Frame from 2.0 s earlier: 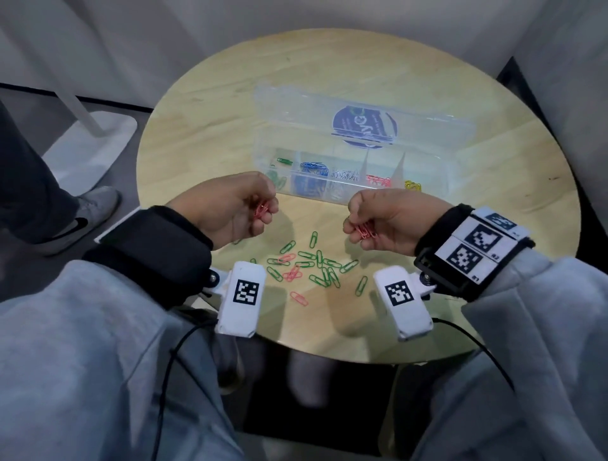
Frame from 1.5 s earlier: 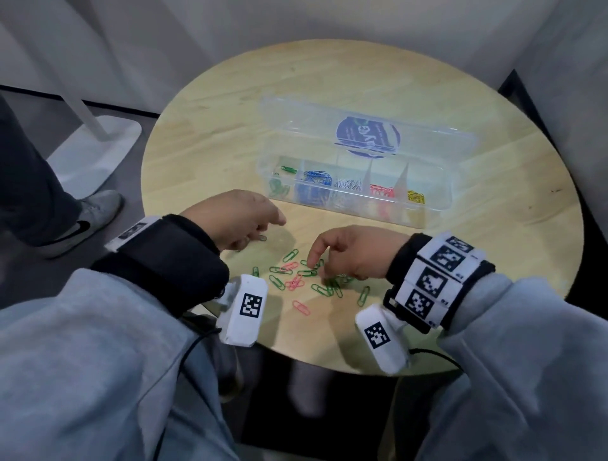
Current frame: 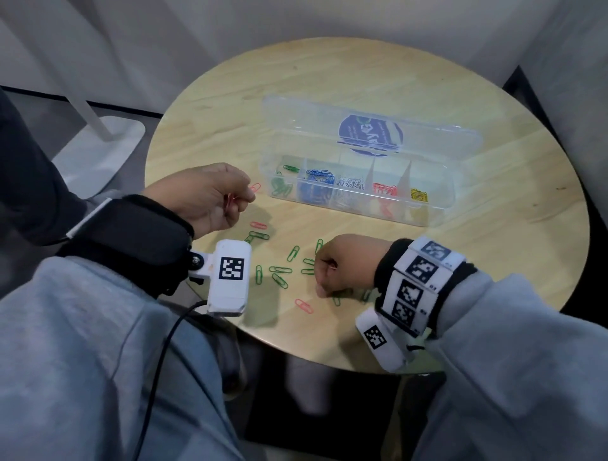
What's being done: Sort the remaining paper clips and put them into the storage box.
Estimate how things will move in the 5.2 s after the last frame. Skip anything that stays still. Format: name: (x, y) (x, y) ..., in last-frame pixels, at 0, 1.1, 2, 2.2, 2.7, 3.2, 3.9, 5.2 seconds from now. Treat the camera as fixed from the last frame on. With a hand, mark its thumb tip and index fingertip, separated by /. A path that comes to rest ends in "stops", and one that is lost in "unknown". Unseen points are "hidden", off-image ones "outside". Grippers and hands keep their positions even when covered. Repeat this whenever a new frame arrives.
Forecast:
bunch of pink paper clips: (231, 200) hidden hidden (258, 202) (280, 201) (363, 171) (383, 190) (383, 190)
bunch of pink paper clips: hidden hidden (389, 207) (425, 187) (409, 176) (386, 192) stops
left hand: (246, 195)/(246, 182) (262, 226)/(259, 219) (267, 207)/(261, 203) (280, 194)/(280, 187) (288, 190)/(313, 183) (354, 183)/(382, 157) (297, 163)/(306, 151) (266, 269)/(265, 251)
right hand: (316, 290)/(323, 287) (298, 312)/(308, 292) (369, 197)/(380, 190) (411, 173)/(406, 155) (421, 148)/(397, 158) (440, 186)/(427, 188) (404, 244)/(397, 244) (360, 276)/(355, 278)

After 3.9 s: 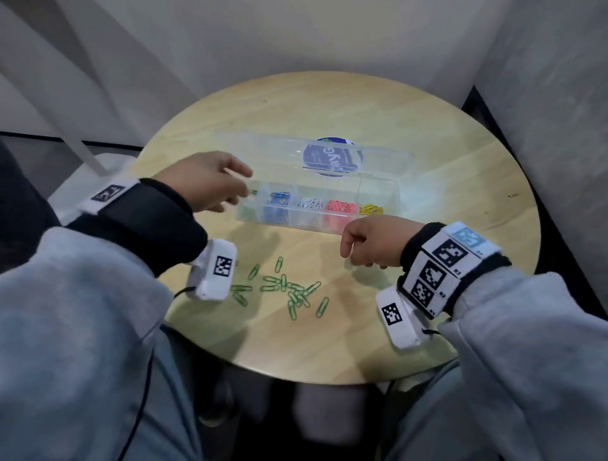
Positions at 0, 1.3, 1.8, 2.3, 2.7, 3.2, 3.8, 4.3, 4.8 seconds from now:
bunch of green paper clips: (245, 288) (245, 288) (242, 283) (251, 285) (261, 279) (207, 211) (244, 260) (233, 238) (246, 259)
bunch of green paper clips: (297, 296) (297, 296) (341, 243) (329, 259) (320, 272) (301, 299) (293, 295) (299, 293) (311, 253)
left hand: (246, 189)/(254, 177) (227, 288)/(225, 271) (244, 292)/(225, 281) (257, 281)/(244, 278) (257, 274)/(259, 275) (219, 184)/(219, 195) (239, 263)/(239, 259) (245, 238)/(234, 226) (245, 295)/(251, 272)
right hand: (351, 257)/(343, 257) (315, 290)/(310, 292) (341, 251)/(336, 243) (319, 272)/(320, 269) (310, 291)/(314, 285) (302, 298)/(298, 283) (297, 291)/(293, 289) (308, 294)/(306, 294) (314, 261)/(304, 256)

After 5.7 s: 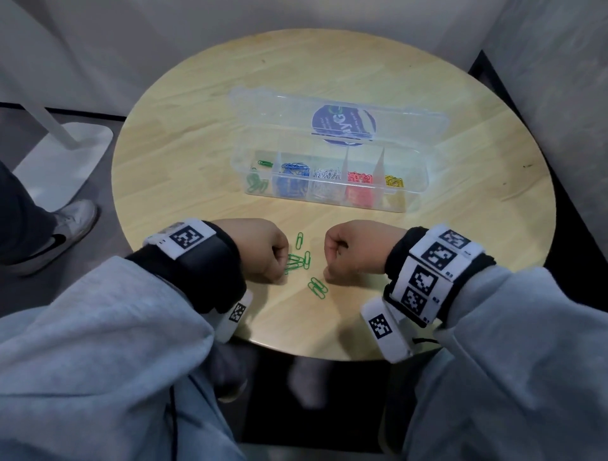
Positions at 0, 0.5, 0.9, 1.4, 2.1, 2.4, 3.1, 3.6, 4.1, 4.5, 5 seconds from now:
bunch of green paper clips: (286, 265) (269, 190) (263, 202) hidden hidden hidden (271, 210) (265, 201) (298, 259) (292, 270) (246, 169)
bunch of green paper clips: (326, 260) (311, 286) (314, 288) (322, 240) (340, 228) (335, 230) (323, 236) (355, 214) (347, 215) (342, 216) (315, 190)
left hand: (286, 276)/(281, 270) (282, 195)/(264, 185) (279, 193)/(298, 187) (291, 230)/(285, 231) (281, 265)/(278, 256) (282, 261)/(258, 251) (282, 219)/(271, 200) (268, 187)/(272, 193) (304, 268)/(298, 250) (291, 276)/(281, 269) (249, 170)/(230, 173)
right hand: (324, 273)/(332, 265) (307, 287)/(317, 278) (320, 287)/(321, 286) (324, 248)/(328, 240) (311, 242)/(332, 240) (316, 264)/(301, 248) (327, 245)/(335, 242) (353, 207)/(345, 203) (324, 219)/(354, 220) (321, 239)/(317, 226) (304, 245)/(309, 242)

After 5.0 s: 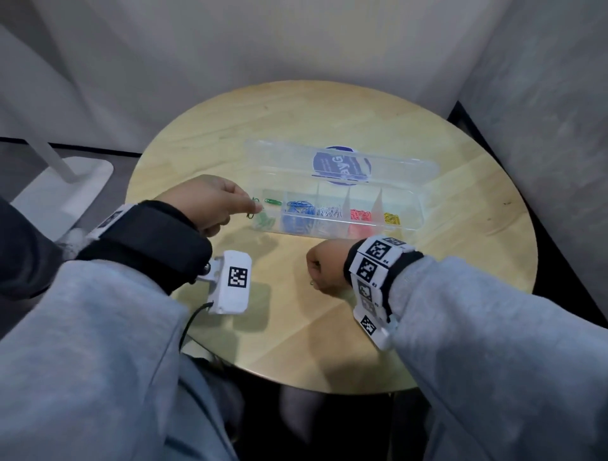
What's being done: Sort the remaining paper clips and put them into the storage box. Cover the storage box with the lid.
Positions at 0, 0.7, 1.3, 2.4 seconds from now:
clear plastic storage box lid: (341, 163) (341, 163) (341, 163) (331, 197)
bunch of green paper clips: (255, 206) (265, 192) (274, 208) (274, 208)
bunch of green paper clips: (320, 226) (284, 192) (277, 210) (277, 210)
left hand: (263, 210)/(246, 213) (263, 176)/(267, 173) (227, 162)/(233, 149) (277, 215)/(274, 200)
right hand: (312, 278)/(316, 276) (281, 196)/(290, 192) (276, 190)/(273, 178) (385, 226)/(380, 192)

